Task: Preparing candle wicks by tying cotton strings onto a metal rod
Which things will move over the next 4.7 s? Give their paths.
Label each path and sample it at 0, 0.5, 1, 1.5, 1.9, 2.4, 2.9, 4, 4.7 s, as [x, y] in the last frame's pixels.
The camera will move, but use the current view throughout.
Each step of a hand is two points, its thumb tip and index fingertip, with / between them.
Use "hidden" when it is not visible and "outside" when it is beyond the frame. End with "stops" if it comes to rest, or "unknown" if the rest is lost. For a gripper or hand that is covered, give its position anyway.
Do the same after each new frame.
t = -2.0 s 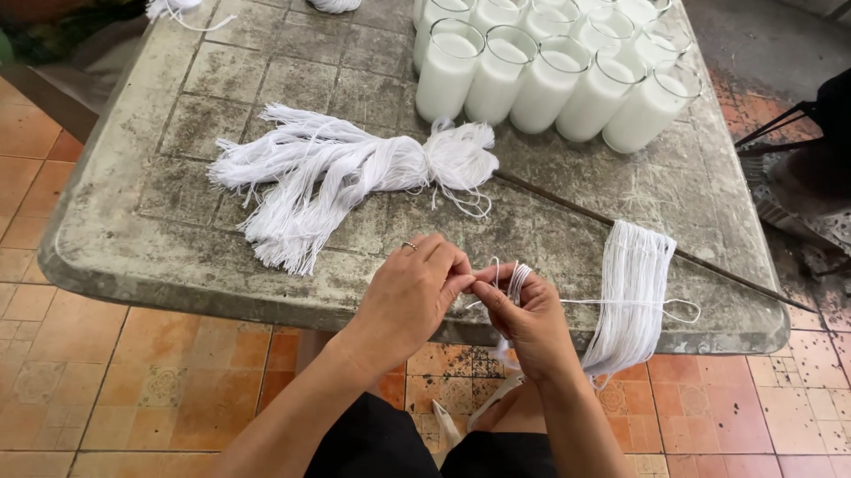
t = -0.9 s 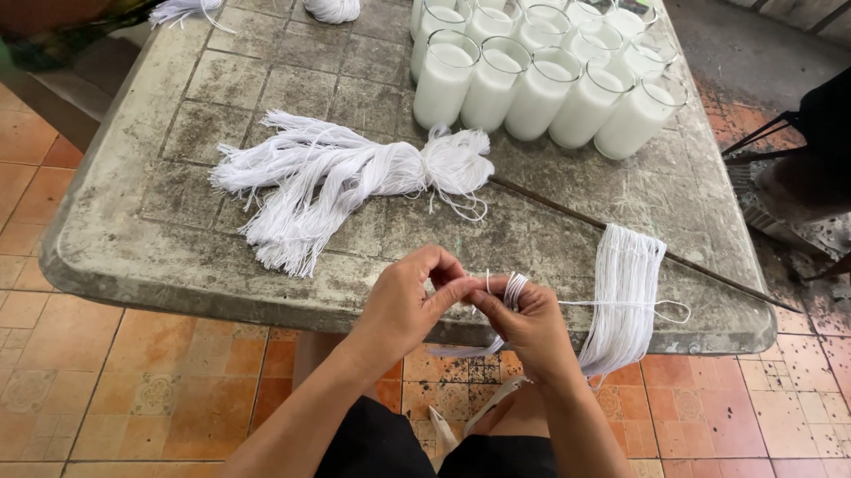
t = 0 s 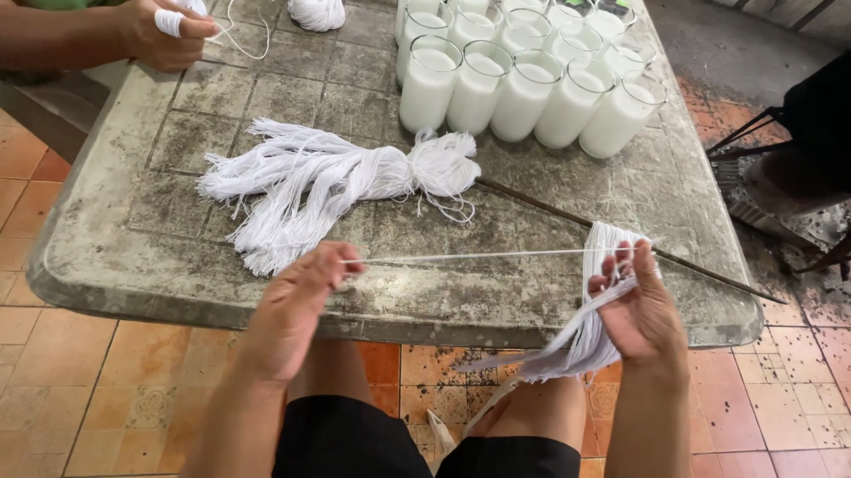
small bunch of white wick strings: [614, 289] [630, 297] [618, 293] [619, 295] [619, 296] [638, 298] [673, 322] [529, 321] [571, 314]
single white cotton string: [479, 255] [468, 249] [468, 267] [467, 272] [469, 276] [475, 269] [528, 274] [421, 341] [443, 343]
left hand: [338, 259]/[348, 288] [286, 244]/[304, 258] [323, 267]/[322, 287] [309, 279]/[298, 307] [319, 282]/[299, 315] [321, 284]/[322, 252] [359, 282]/[357, 277] [458, 335]/[453, 331] [504, 366]/[503, 334]
right hand: [640, 250]/[629, 244] [647, 256]/[640, 254] [634, 254]/[627, 251] [633, 254]/[632, 255] [634, 255]/[631, 255] [661, 261]/[653, 265] [729, 276]/[718, 274] [467, 341]/[465, 339] [507, 319]/[509, 313]

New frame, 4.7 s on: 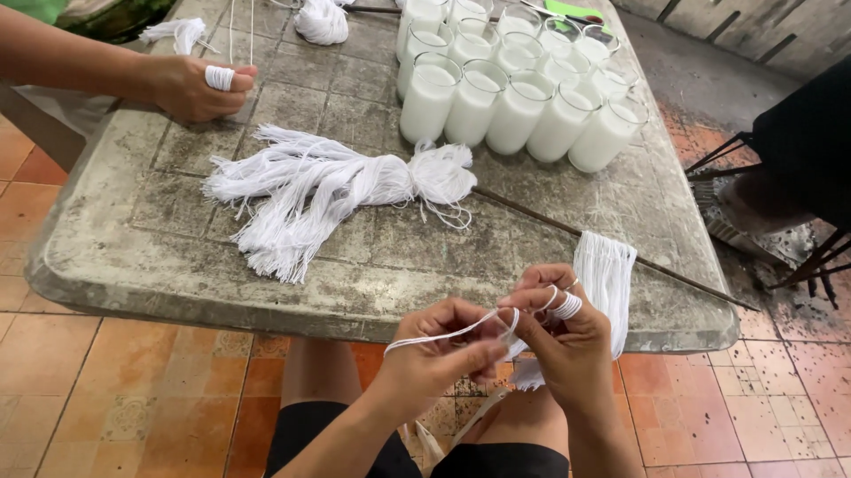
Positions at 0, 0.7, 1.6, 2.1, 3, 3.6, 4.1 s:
small bunch of white wick strings: [565, 307] [532, 314] [557, 308] [552, 318] [541, 308] [525, 309] [523, 306]
single white cotton string: [445, 335] [431, 359] [454, 316] [443, 333] [492, 306] [493, 309] [490, 315]
left hand: [503, 354]/[502, 326] [482, 317]/[489, 306] [501, 358]/[492, 325] [493, 320]/[497, 308] [495, 324]/[487, 317] [484, 316]/[487, 305] [485, 310]/[479, 311]
right hand: [505, 312]/[508, 306] [496, 323]/[496, 317] [505, 310]/[504, 307] [506, 334]/[506, 333] [494, 306]/[496, 303] [496, 316]/[498, 316] [500, 311]/[496, 318]

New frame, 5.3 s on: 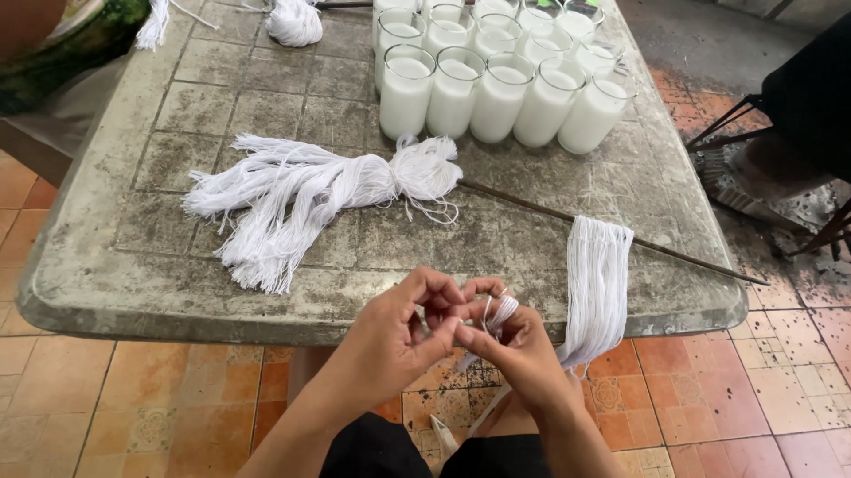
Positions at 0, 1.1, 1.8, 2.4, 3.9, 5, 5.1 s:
small bunch of white wick strings: [501, 312] [494, 326] [498, 287] [522, 323] [512, 318] stops
left hand: [461, 333]/[456, 311] [452, 378]/[457, 354] [428, 202]/[437, 167] [418, 217]/[400, 169] [424, 215]/[419, 213] [441, 236]/[437, 232] [442, 234]/[438, 230]
right hand: [461, 329]/[453, 324] [504, 280]/[469, 281] [448, 211]/[451, 209] [472, 219]/[475, 204] [444, 230]/[450, 227] stops

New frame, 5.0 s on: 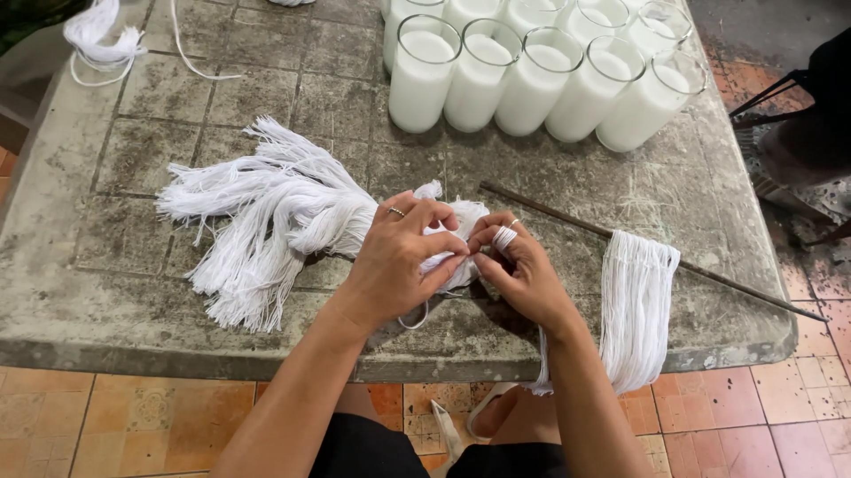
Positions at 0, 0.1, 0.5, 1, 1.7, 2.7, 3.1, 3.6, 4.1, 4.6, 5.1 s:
small bunch of white wick strings: [543, 358] [543, 359] [542, 358] [540, 358] [539, 359] [731, 474] [721, 402] [691, 374] [584, 383] [560, 384] [559, 384]
single white cotton string: hidden hidden hidden hidden hidden [509, 298] [605, 339] [582, 292] [556, 335] [572, 344] [572, 348]
left hand: [463, 259]/[458, 254] [464, 257]/[460, 253] [465, 250]/[458, 249] [465, 245]/[456, 247] [463, 243]/[455, 242] [465, 269]/[481, 216] [510, 353]/[504, 390] [439, 286]/[430, 321] [384, 311]/[382, 307] [417, 332]/[406, 332] [414, 331]/[404, 333]
right hand: [475, 256]/[470, 252] [474, 255]/[468, 251] [463, 262]/[468, 251] [468, 264]/[462, 261] [465, 272]/[455, 262] outside [748, 308]/[754, 334] [732, 298]/[732, 305] [463, 338]/[468, 316] [427, 339]/[425, 328] [424, 341]/[422, 325]

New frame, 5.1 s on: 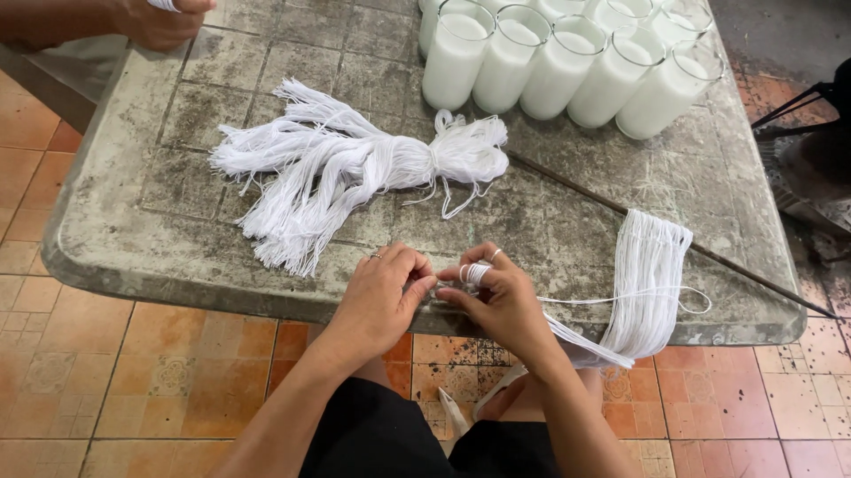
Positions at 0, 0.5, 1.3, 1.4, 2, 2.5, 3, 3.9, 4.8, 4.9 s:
small bunch of white wick strings: [569, 335] [570, 339] [580, 343] [539, 287] [697, 357] [641, 323] [709, 354] [719, 308] [518, 274] [522, 261]
single white cotton string: [582, 301] [585, 311] [612, 297] [638, 313] [583, 282] [478, 338] [597, 309] [518, 287] [467, 277] [456, 262]
left hand: [437, 280]/[427, 284] [440, 284]/[431, 283] [480, 314]/[474, 232] [509, 310]/[512, 243] [412, 267]/[431, 281] [615, 369]/[611, 295] [469, 306]/[488, 285] [453, 288]/[458, 286] [457, 280]/[454, 270] [447, 276]/[441, 274]
right hand: [445, 292]/[444, 278] [449, 285]/[447, 281] [463, 290]/[464, 271] [488, 296]/[492, 278] [823, 299]/[814, 307] [603, 331]/[596, 322] [770, 293]/[776, 298] [670, 305]/[687, 295] [465, 298]/[465, 277] [462, 280]/[461, 268]

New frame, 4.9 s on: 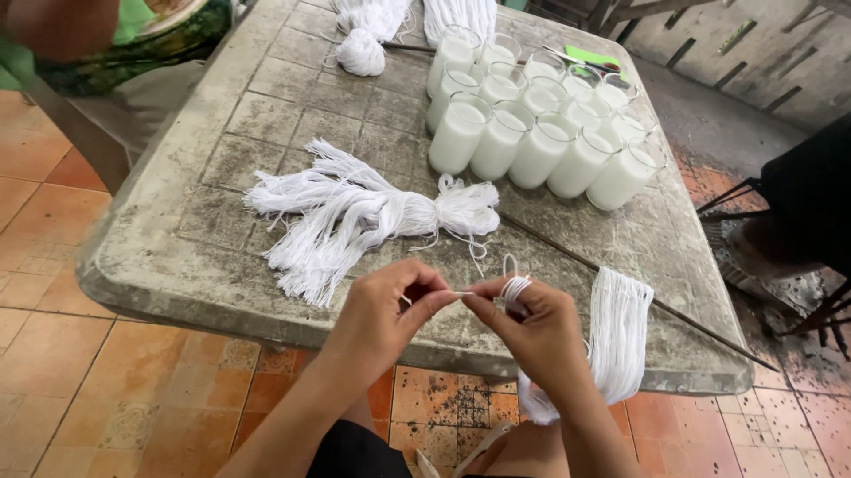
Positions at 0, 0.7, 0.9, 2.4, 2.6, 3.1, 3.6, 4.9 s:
small bunch of white wick strings: [515, 295] [557, 319] [546, 321] [533, 330] [540, 340] [539, 358] [552, 338] [506, 366]
single white cotton string: [460, 293] [443, 362] [443, 354] [491, 328] [493, 330] [487, 331] [488, 353] [504, 343]
left hand: [453, 304]/[447, 303] [507, 325]/[504, 313] [501, 319]/[501, 319] [481, 309]/[481, 321] [485, 311]/[484, 323] [482, 310]/[482, 321] [502, 329]/[495, 340] [489, 333]/[490, 348]
right hand: [465, 309]/[464, 299] [514, 328]/[515, 321] [507, 325]/[507, 322] [509, 334]/[503, 338] [501, 339]/[498, 340] [504, 360]/[487, 333] [503, 342]/[502, 322] [526, 341]/[513, 347]

